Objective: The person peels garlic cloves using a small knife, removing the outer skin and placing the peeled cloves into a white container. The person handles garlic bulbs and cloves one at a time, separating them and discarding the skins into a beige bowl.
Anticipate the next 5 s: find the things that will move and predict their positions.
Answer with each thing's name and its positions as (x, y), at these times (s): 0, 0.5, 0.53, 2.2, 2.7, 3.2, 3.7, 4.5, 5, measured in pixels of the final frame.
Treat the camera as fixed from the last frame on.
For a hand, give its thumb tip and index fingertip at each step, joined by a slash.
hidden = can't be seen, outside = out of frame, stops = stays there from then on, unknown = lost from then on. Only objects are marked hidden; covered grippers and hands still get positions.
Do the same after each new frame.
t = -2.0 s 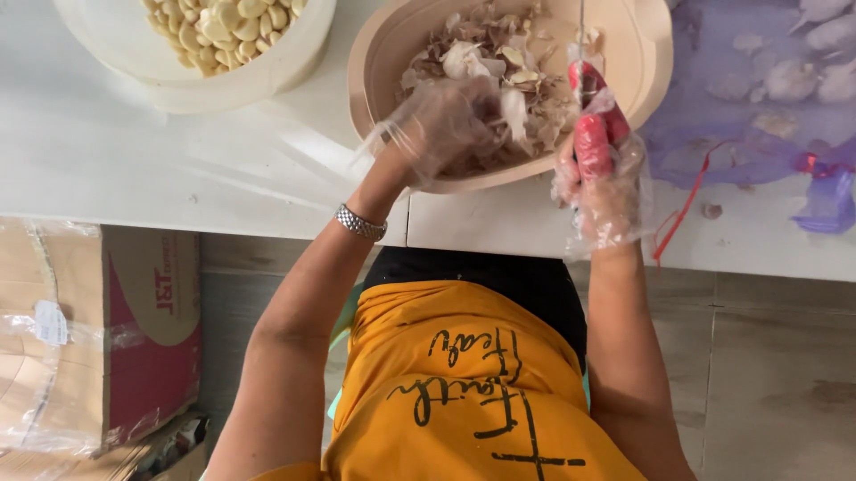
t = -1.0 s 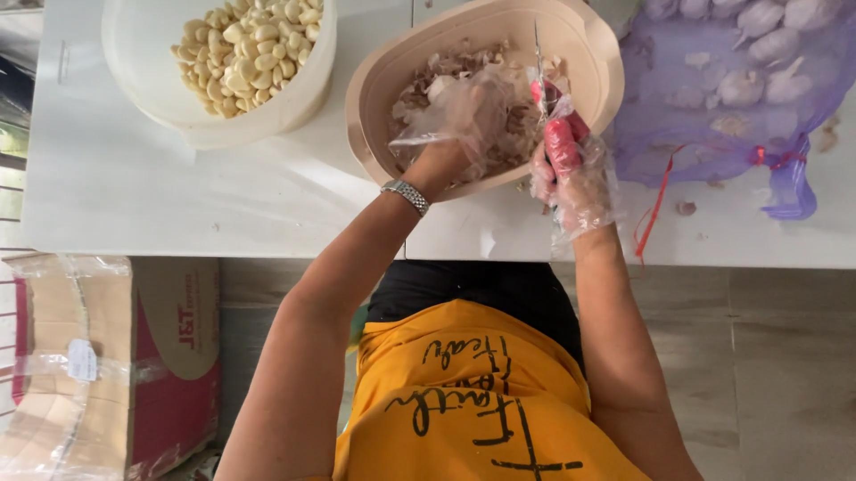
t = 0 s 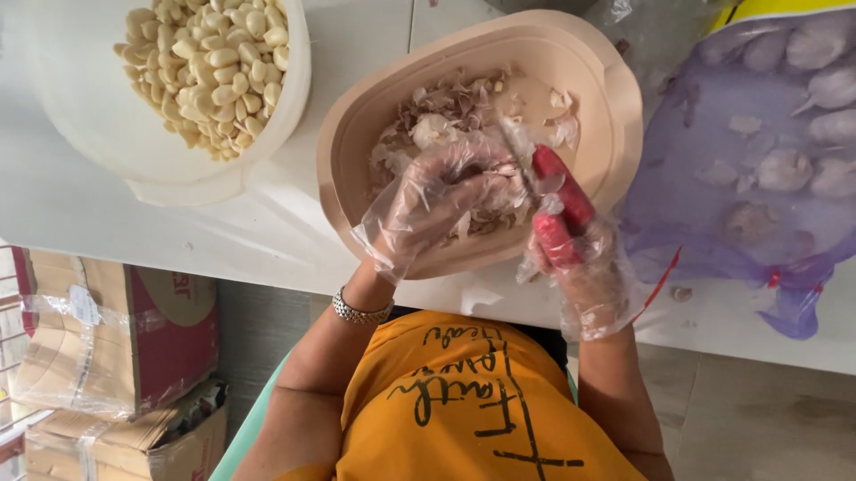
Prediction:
small knife with green handle: (530, 187) (521, 197) (523, 195) (556, 218) (532, 253) (557, 232) (533, 181) (527, 206) (531, 181)
garlic clove: (506, 174) (494, 158) (496, 159) (515, 160) (496, 160) (521, 154) (518, 173) (504, 185) (518, 177)
garlic clove with loose skin: hidden hidden hidden hidden hidden hidden (546, 158) (551, 178) (548, 159)
left hand: (496, 182)/(506, 154) (493, 172)/(496, 143) (494, 169)/(498, 147) (507, 171)/(502, 144) (486, 165)/(490, 148) (495, 176)/(499, 129) (514, 200)/(499, 127) (500, 196)/(499, 183) (513, 200)/(508, 166)
right hand: (547, 217)/(554, 172) (569, 220)/(534, 192) (569, 223)/(538, 188) (576, 251)/(563, 210) (587, 279)/(567, 321) (593, 272)/(571, 242) (537, 243)/(536, 212) (524, 238)/(534, 232) (541, 231)/(542, 234)

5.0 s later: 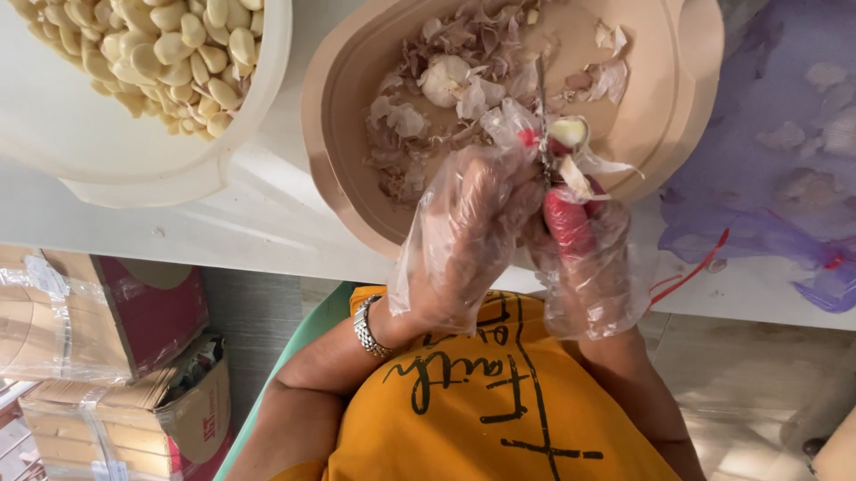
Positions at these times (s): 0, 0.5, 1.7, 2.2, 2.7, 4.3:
small knife with green handle: (544, 150) (575, 166) (567, 156) (585, 149) (577, 175) (539, 251)
garlic clove: (532, 167) (539, 193) (515, 155) (456, 111) (477, 172) (521, 210)
garlic clove with loose skin: (568, 132) (621, 158) (591, 142) (612, 138) (587, 110) (587, 110)
left hand: (525, 193)/(520, 154) (486, 193)/(521, 171) (495, 191)/(536, 165) (447, 132)/(467, 95) (487, 180)/(500, 160) (483, 236)/(515, 192)
right hand: (552, 210)/(554, 212) (599, 232)/(541, 196) (587, 193)/(562, 230) (611, 198)/(558, 173) (756, 281)/(718, 265) (571, 241)/(520, 217)

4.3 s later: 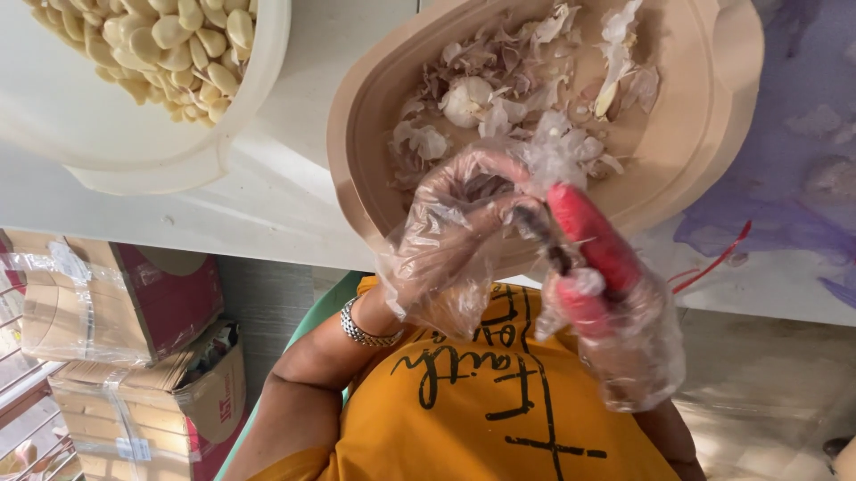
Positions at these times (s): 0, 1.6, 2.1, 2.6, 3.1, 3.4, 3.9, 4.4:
small knife with green handle: (548, 243) (575, 217) (590, 201) (592, 212) (667, 175) (558, 231) (547, 212) (585, 197)
garlic clove: (530, 200) (564, 204) (563, 194) (543, 205) (523, 205) (535, 194) (539, 187) (543, 198)
left hand: (489, 227)/(524, 181) (506, 213)/(548, 198) (509, 189)/(539, 164) (518, 214)/(553, 184) (490, 216)/(537, 193) (507, 208)/(533, 182) (511, 201)/(532, 183) (509, 207)/(545, 176)
right hand: (582, 235)/(530, 208) (588, 259)/(577, 186) (591, 246)/(564, 192) (597, 255)/(550, 218) (653, 252)/(633, 272) (594, 210)/(575, 181) (604, 255)/(561, 196) (594, 243)/(568, 173)

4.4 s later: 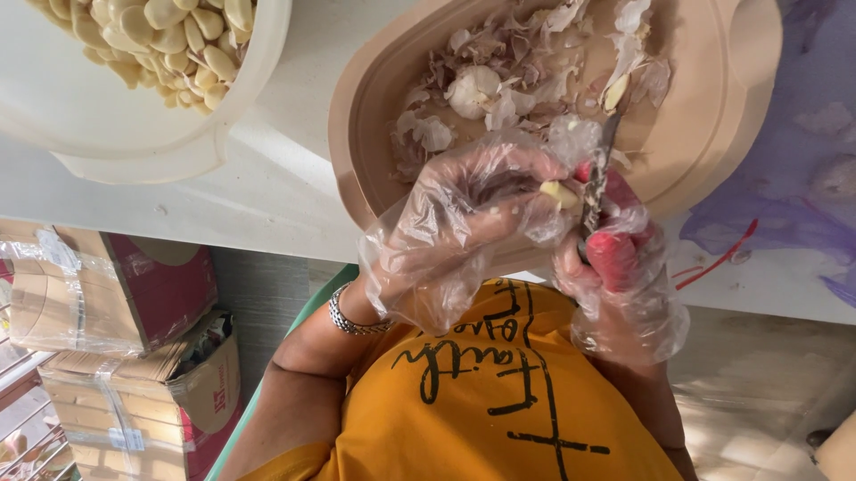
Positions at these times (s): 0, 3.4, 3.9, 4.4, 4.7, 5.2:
small knife with green handle: (594, 194) (623, 203) (567, 239) (576, 215) (596, 234) (566, 229)
garlic clove: (558, 195) (563, 213) (570, 211) (568, 222) (561, 220) (567, 214)
left hand: (524, 205)/(559, 172) (512, 211)/(561, 188) (500, 213)/(543, 189) (536, 204)/(563, 192) (509, 226)/(535, 192) (537, 205)/(552, 196)
right hand: (602, 240)/(576, 169) (631, 244)/(599, 169) (592, 214)/(570, 230) (616, 225)/(573, 201) (617, 215)/(573, 212) (631, 262)/(582, 234)

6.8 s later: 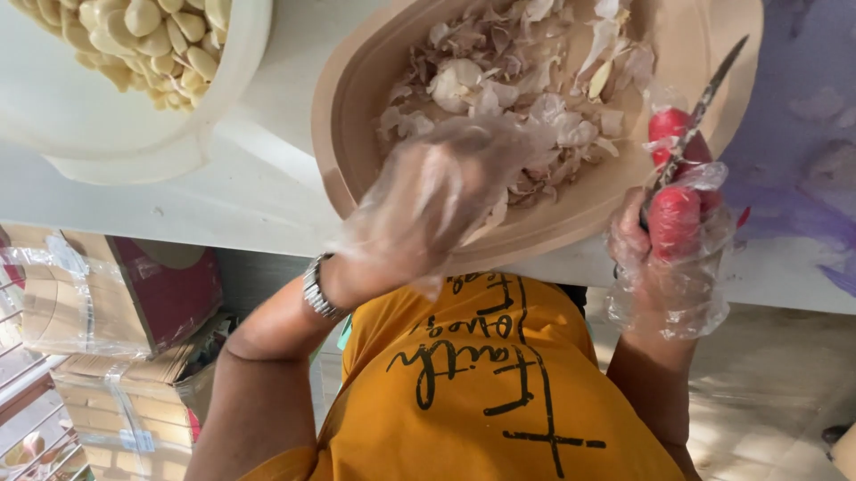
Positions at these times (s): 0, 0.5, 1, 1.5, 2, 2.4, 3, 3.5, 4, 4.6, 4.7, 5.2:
small knife with green handle: (671, 160) (658, 160) (660, 159) (577, 198) (548, 201) (559, 203) (596, 187) (585, 190) (611, 157) (569, 203) (549, 217) (541, 208)
garlic clove: hidden hidden hidden (532, 166) (522, 172) (539, 183) (557, 200) (542, 166) (528, 187) (514, 183) (505, 184) (505, 181)
left hand: (504, 203)/(534, 132) (489, 144)/(510, 131) (535, 164)/(552, 152) (504, 179)/(527, 149) (502, 186)/(520, 146) (508, 192)/(534, 169) (530, 189)/(553, 184) (509, 169)/(522, 129) (505, 210)/(522, 158) (495, 202)/(510, 164) (496, 205)/(515, 161) (491, 198)/(511, 152)
right hand: (718, 217)/(643, 243) (668, 215)/(640, 243) (690, 227)/(636, 243) (626, 223)/(583, 175) (546, 245)/(567, 159) (553, 236)/(573, 162) (612, 232)/(557, 235) (599, 253)/(575, 234) (631, 212)/(602, 150) (602, 202)/(550, 162) (556, 261)/(524, 267) (548, 234)/(551, 208)

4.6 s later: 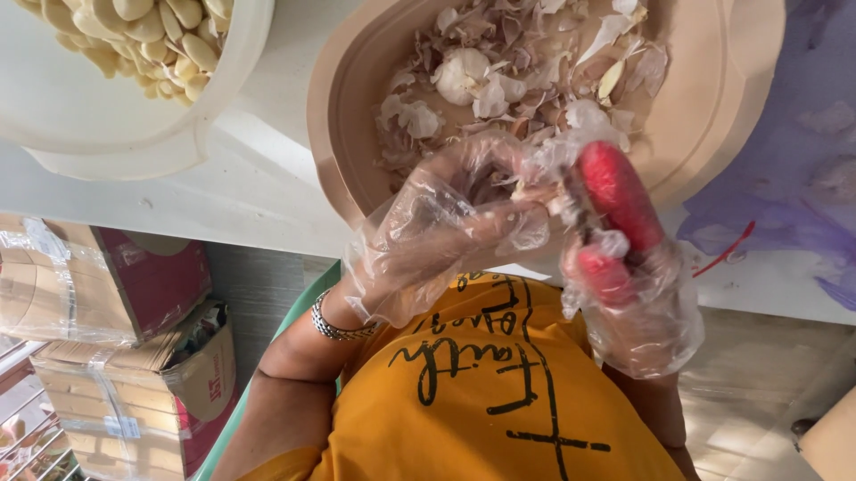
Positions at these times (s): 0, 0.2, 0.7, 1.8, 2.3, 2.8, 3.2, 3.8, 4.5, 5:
small knife with green handle: (578, 207) (558, 221) (550, 211) (581, 159) (580, 179) (575, 195) (590, 144) (605, 161) (589, 153) (685, 139)
garlic clove: (538, 195) (527, 195) (524, 189) hidden (563, 173) (560, 197) (564, 188) (571, 173) (566, 167) (531, 161)
left hand: (517, 214)/(533, 174) (517, 217)/(538, 170) (509, 207)/(530, 158) (521, 186)/(535, 150) (553, 202)/(564, 141) (558, 212)/(533, 191) (559, 190)/(548, 210) (511, 205)/(551, 136) (538, 177)/(564, 128) (480, 156)/(543, 149)
right hand: (613, 208)/(559, 163) (563, 267)/(530, 271) (556, 239)/(560, 212) (558, 208)/(586, 186) (578, 194)/(623, 216) (563, 240)/(582, 155) (584, 202)/(566, 183) (619, 205)/(576, 234) (631, 187)/(580, 216) (690, 224)/(638, 196)

